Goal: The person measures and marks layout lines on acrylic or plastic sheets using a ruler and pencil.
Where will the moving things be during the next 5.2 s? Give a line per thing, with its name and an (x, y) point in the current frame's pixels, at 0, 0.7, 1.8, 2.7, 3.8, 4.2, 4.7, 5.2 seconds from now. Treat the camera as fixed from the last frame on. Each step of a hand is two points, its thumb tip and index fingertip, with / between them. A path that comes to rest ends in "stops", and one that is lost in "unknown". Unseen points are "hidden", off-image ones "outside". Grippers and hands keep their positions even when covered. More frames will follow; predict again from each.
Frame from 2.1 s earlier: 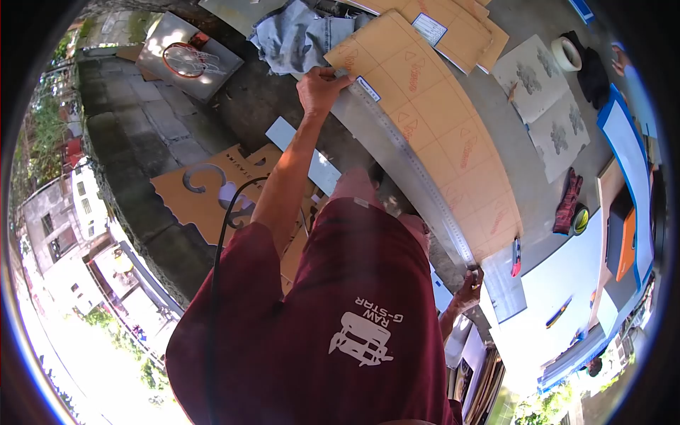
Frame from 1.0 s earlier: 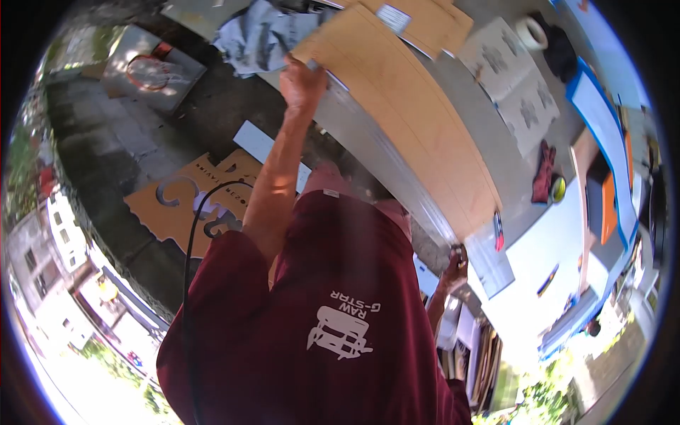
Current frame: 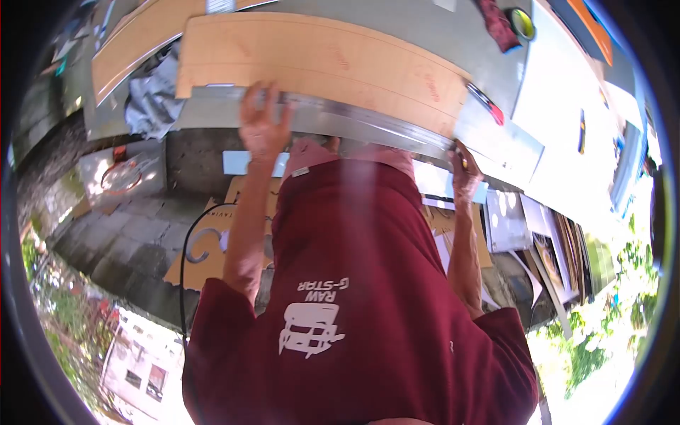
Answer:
long steel ruler: (372, 118) (385, 122) (409, 131) (409, 130) (357, 114) (355, 118) (342, 114) (335, 121)
yellow pencil: hidden hidden (457, 167) (458, 167) (457, 156) (457, 159) (470, 153) (256, 55)
left hand: (293, 102)/(276, 83) (301, 108)/(301, 94) (302, 104)/(302, 91) (299, 104)/(302, 91) (294, 108)/(292, 96) (292, 113)/(291, 97) stops
right hand: (451, 153)/(459, 142) (447, 153)/(458, 143) (447, 156)/(458, 144) (448, 155)/(457, 144) (448, 152)/(456, 140) (447, 153)/(456, 144) (462, 145)/(466, 140) (242, 59)/(257, 62)

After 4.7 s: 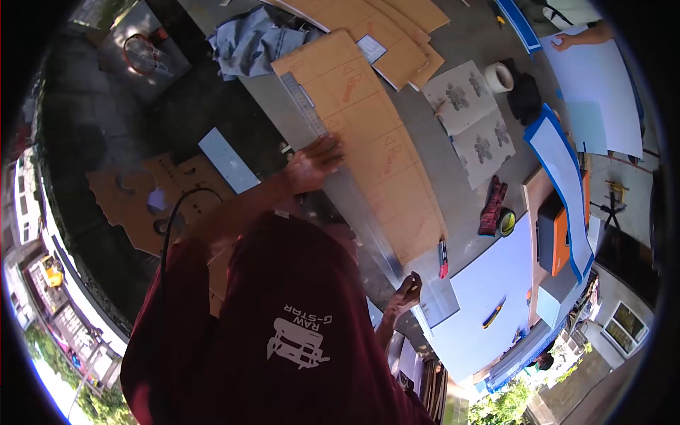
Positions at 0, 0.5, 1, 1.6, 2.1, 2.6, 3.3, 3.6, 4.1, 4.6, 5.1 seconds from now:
long steel ruler: (359, 200) (355, 201) (346, 184) (347, 187) (358, 195) (371, 222) (370, 219) (363, 204) (357, 198) (343, 176) (337, 163)
yellow pencil: (412, 284) (365, 116) (291, 63) (286, 53) (400, 196) (411, 274) (411, 273) (392, 246) (362, 165) (353, 147) (351, 148)
left hand: (332, 171)/(340, 158) (340, 175)/(339, 157) (339, 174)/(338, 156) (339, 175)/(340, 156) (344, 174)/(343, 157) (344, 177)/(345, 158) (346, 178)/(318, 130) (346, 178)/(306, 132) (346, 177)/(311, 133) (345, 176)/(316, 135) (344, 176)/(317, 133)
right hand: (412, 275)/(414, 274) (357, 109)/(357, 119) (283, 62)/(288, 67) (281, 51)/(288, 53) (393, 188)/(394, 183) (407, 275)/(410, 268) (408, 270)/(412, 263) (388, 242)/(392, 235) (353, 160)/(352, 156) (341, 142)/(341, 141) (339, 142)/(340, 142)

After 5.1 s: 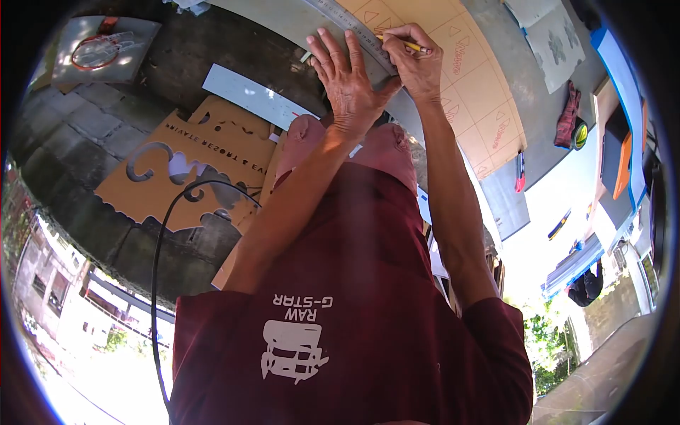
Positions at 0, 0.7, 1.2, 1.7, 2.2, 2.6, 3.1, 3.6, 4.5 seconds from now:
long steel ruler: (389, 66) (386, 61) (387, 63) (390, 63) (441, 124) (434, 120) (433, 117) (431, 114) hidden
yellow pencil: (405, 44) (403, 44) (403, 43) (405, 41) (505, 147) (469, 146) (465, 141) stops
right hand: (385, 38)/(387, 38) (384, 38)/(387, 38) (385, 37)/(390, 37) (387, 35)/(390, 37) (501, 138)/(502, 134) (459, 137)/(460, 135) (457, 133)/(458, 131) stops

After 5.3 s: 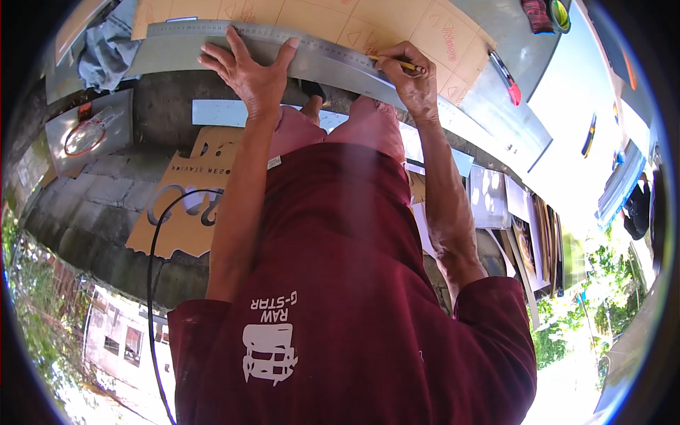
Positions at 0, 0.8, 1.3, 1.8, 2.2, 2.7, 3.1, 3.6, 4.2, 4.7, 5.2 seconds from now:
long steel ruler: (348, 57) (405, 83) (375, 72) (390, 80) (390, 43) outside outside outside (451, 17) stops
yellow pencil: (397, 63) (456, 101) (454, 97) (468, 103) (496, 90) (498, 53) (501, 55) (506, 49) (521, 66) stops
left hand: (302, 47)/(230, 30) (276, 42)/(217, 31) (536, 404)/(582, 371) (399, 51)/(354, 12) (149, 0)/(148, 2) unknown
right hand: (383, 60)/(381, 57) (447, 119)/(454, 98) (446, 115)/(446, 96) (451, 118)/(458, 98) (477, 101)/(485, 84) (487, 72)/(489, 53) (492, 78)/(499, 62) (495, 68)/(503, 50) (499, 75)/(511, 62) stops

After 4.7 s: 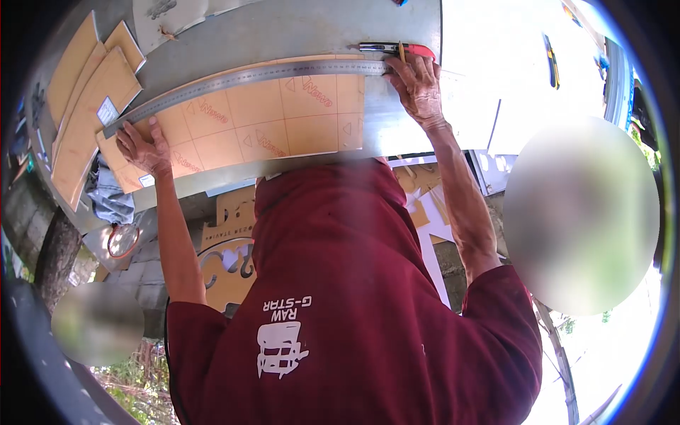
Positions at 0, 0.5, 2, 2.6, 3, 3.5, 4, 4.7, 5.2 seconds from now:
long steel ruler: (297, 69) (303, 68) (297, 68) (232, 77) (229, 82) (245, 77) (290, 71) (303, 69) (268, 73)
yellow pencil: (402, 53) (402, 54) (399, 52) (388, 47) (391, 53) (401, 53) (401, 51) (401, 51) (398, 38)
right hand: (386, 75)/(388, 57) (387, 75)/(388, 57) (387, 74)/(386, 58) (389, 72)/(388, 55) (387, 74)/(384, 57) (388, 72)/(385, 57) (386, 77)/(388, 57) (387, 75)/(388, 57) (387, 63)/(375, 31)

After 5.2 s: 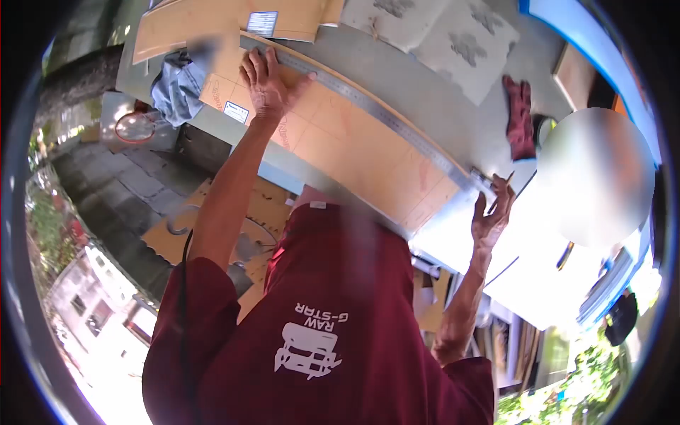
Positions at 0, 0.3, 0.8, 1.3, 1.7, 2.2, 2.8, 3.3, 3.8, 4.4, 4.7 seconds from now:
long steel ruler: (409, 135) (380, 113) (339, 100) (321, 95) (326, 97) (332, 99) (325, 86) (330, 88) (333, 88) (331, 87) hidden
yellow pencil: (503, 189) (426, 96) (254, 15) (236, 22) (234, 26) (268, 8) (324, 45) (326, 46) (337, 58) stops
right hand: (483, 196)/(496, 175) (416, 119)/(414, 100) (243, 20)/(252, 23) (228, 29)/(238, 29) (229, 28)/(237, 27) (258, 11)/(264, 15) (313, 54)/(313, 50) (314, 53)/(316, 50) (325, 64)/(324, 62) stops

